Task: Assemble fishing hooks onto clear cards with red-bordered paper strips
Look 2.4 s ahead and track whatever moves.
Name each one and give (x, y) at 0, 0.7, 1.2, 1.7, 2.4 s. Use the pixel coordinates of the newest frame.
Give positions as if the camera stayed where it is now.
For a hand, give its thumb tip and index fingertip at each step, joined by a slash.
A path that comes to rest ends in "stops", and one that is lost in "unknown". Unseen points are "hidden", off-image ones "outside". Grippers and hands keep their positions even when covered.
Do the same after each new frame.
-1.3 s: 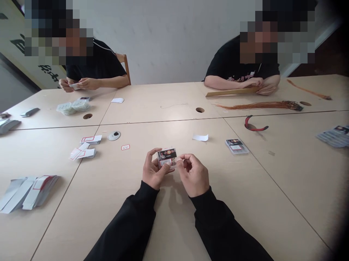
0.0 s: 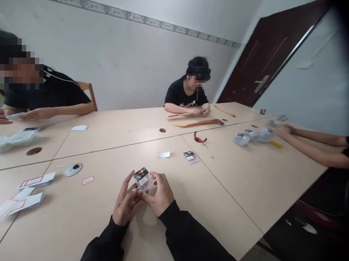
clear plastic hook box with black label: (144, 180) (191, 157) stops
small white paper strip: (164, 154) (164, 154) (164, 154) (166, 159) (128, 230)
left hand: (136, 187)/(132, 171) (140, 189)/(138, 176) (129, 198)/(127, 185) (88, 250)/(89, 234) (125, 230)/(120, 228)
right hand: (142, 192)/(150, 174) (190, 163)/(197, 155) (190, 162)/(198, 154) (164, 164)/(164, 158) (138, 218)/(136, 218)

